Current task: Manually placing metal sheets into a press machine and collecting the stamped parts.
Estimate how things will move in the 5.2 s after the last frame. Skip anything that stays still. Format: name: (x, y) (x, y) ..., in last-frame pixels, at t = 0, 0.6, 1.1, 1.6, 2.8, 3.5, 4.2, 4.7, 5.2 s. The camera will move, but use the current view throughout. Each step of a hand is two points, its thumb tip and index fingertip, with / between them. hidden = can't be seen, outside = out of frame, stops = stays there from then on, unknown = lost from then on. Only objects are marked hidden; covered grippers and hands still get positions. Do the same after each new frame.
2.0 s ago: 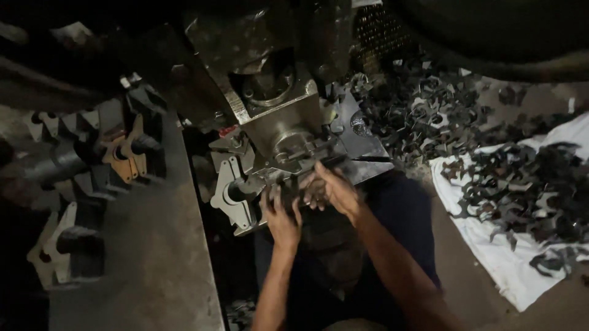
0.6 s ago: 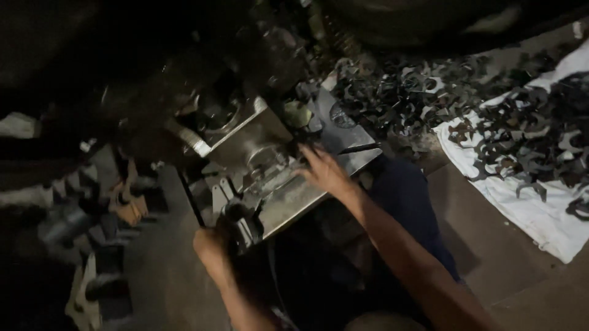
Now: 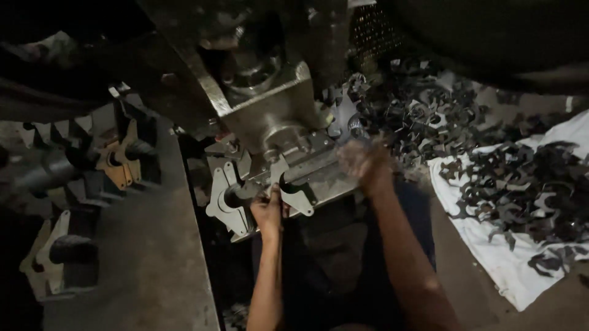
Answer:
notched flat metal plate: (283, 187) (284, 179) (297, 168) (303, 166) (315, 143) hidden hidden hidden hidden
left hand: (276, 184)/(281, 192) (284, 190)/(283, 196) (286, 182)/(280, 167) (295, 194)/(294, 192) (301, 196)/(300, 195) (293, 189)/(290, 190) (303, 190)/(303, 188) stops
right hand: (384, 146)/(350, 147) (293, 176)/(293, 185) (317, 164)/(307, 168) (310, 183)/(303, 172) (313, 166)/(311, 151) (286, 211)/(280, 200) (350, 205)/(343, 196) (362, 233)/(356, 223) (361, 274)/(355, 263)

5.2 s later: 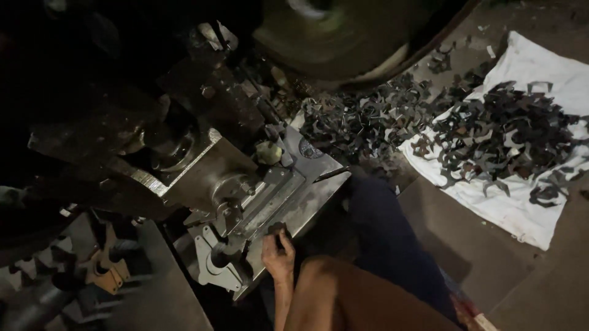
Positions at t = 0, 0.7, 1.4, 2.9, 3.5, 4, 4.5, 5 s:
notched flat metal plate: (210, 268) (210, 268) (192, 273) (224, 232) (234, 225) (242, 223) (271, 190) (277, 185)
left hand: (281, 231)/(279, 231) (278, 230)/(275, 230) (205, 266)/(199, 282) (257, 237)/(256, 237) (261, 237)/(250, 234) (241, 229)/(244, 232) (287, 235)/(286, 230) (241, 247)/(239, 261)
right hand: (355, 293)/(348, 284) (271, 292)/(268, 283) (271, 274)/(269, 278) (264, 220)/(270, 232) (261, 205)/(257, 229) (281, 207)/(271, 209) (290, 216)/(278, 208) (291, 217)/(279, 204)

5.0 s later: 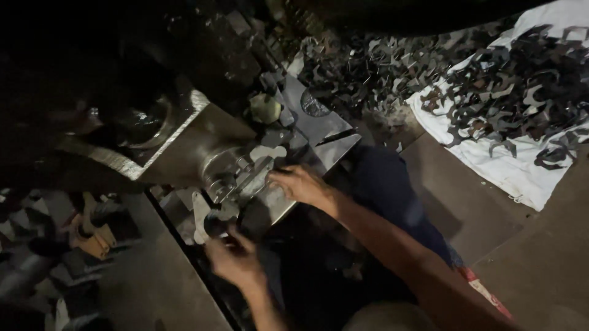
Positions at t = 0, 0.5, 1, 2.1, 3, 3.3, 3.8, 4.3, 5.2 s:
notched flat metal plate: (265, 160) (266, 146) hidden hidden hidden hidden hidden hidden hidden
notched flat metal plate: (202, 225) (202, 234) (239, 207) (250, 188) (259, 174) (262, 149) hidden hidden hidden
notched flat metal plate: hidden hidden (198, 240) (198, 240) (195, 243) (200, 234) (243, 207) (249, 197) (250, 190)
left hand: (232, 225)/(231, 238) (193, 241)/(194, 245) (229, 204)/(238, 218) (243, 203)/(236, 196) (203, 242)/(184, 252) (195, 242)/(202, 246) (235, 212)/(240, 219) (230, 197)/(242, 206) (236, 201)/(234, 194)
right hand: (284, 186)/(270, 174) (279, 162)/(266, 154) (281, 152)/(276, 162) (271, 177)/(263, 177) (273, 182)/(257, 176) (269, 165)/(262, 152) (320, 113)/(291, 127) (253, 198)/(254, 203) (269, 191)/(265, 197)

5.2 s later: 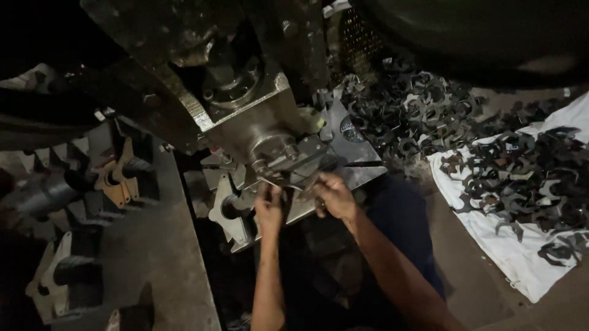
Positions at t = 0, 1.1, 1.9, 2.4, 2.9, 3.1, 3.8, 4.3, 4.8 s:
notched flat metal plate: (290, 180) (304, 153) hidden hidden hidden hidden hidden hidden hidden
notched flat metal plate: (220, 211) (219, 213) (277, 188) (275, 184) (294, 175) (281, 181) (307, 158) (312, 152) hidden
notched flat metal plate: hidden hidden (225, 206) (225, 206) (225, 206) (225, 206) (225, 206) (222, 214) (221, 220)
left hand: (277, 185)/(276, 178) (218, 211)/(210, 225) (272, 182)/(269, 192) (282, 211)/(277, 208) (290, 191)/(280, 173) (267, 179)/(268, 182) (257, 213)/(245, 208) (226, 214)/(217, 226) (220, 219)/(216, 232)
right hand: (313, 184)/(307, 189) (315, 173)/(305, 158) (293, 188)/(293, 201) (290, 186)/(292, 200) (312, 170)/(304, 174) (315, 170)/(303, 170) (312, 182)/(307, 173) (316, 173)/(307, 158) (330, 165)/(314, 168)

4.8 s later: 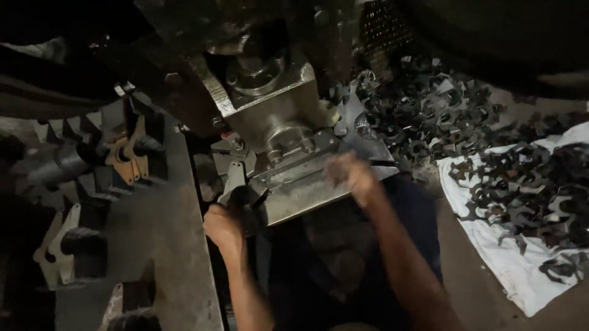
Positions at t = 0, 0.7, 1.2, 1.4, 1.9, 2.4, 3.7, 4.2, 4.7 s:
notched flat metal plate: (230, 200) (273, 191) (286, 168) (287, 167) (304, 165) (289, 171) (310, 151) (390, 86) hidden
notched flat metal plate: hidden (225, 187) (225, 187) (225, 187) (225, 187) (225, 187) (225, 187) (220, 194) (273, 180)
left hand: (230, 199)/(224, 212) (273, 194)/(273, 202) (285, 188)/(284, 191) (287, 186)/(287, 188) (292, 177)/(278, 166) (286, 176)/(287, 182) (230, 184)/(212, 181) (222, 194)/(216, 204) (278, 181)/(280, 198)
right hand: (349, 159)/(331, 161) (289, 202)/(283, 221) (300, 174)/(301, 189) (302, 173)/(302, 187) (324, 152)/(300, 173) (305, 187)/(299, 188) (310, 163)/(317, 143) (379, 126)/(356, 127) (294, 196)/(289, 210)

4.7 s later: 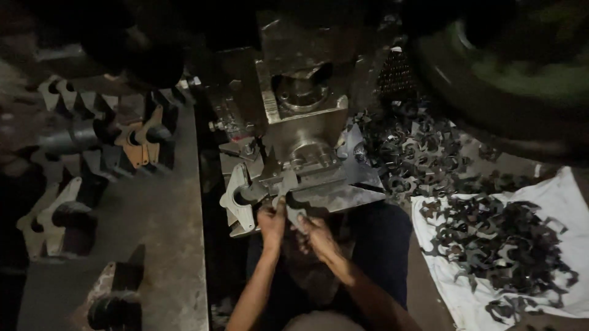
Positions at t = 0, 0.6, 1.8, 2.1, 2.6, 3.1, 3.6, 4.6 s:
notched flat metal plate: (286, 198) (284, 188) (307, 185) (317, 181) (336, 171) (401, 142) hidden hidden
notched flat metal plate: (231, 198) (231, 198) (231, 198) (231, 198) (234, 202) (280, 198) (286, 191) (298, 188)
left hand: (283, 199)/(281, 216) (286, 203)/(286, 206) (294, 202)/(295, 196) (252, 205)/(238, 204) (234, 203)/(227, 208) (275, 196)/(272, 197) (284, 193)/(280, 208) (291, 203)/(294, 199)
right hand: (299, 216)/(291, 229) (300, 196)/(297, 209) (313, 203)/(309, 197) (320, 203)/(314, 190) (329, 184)/(336, 171) (367, 174)/(344, 173) (299, 201)/(295, 211) (308, 206)/(303, 202)

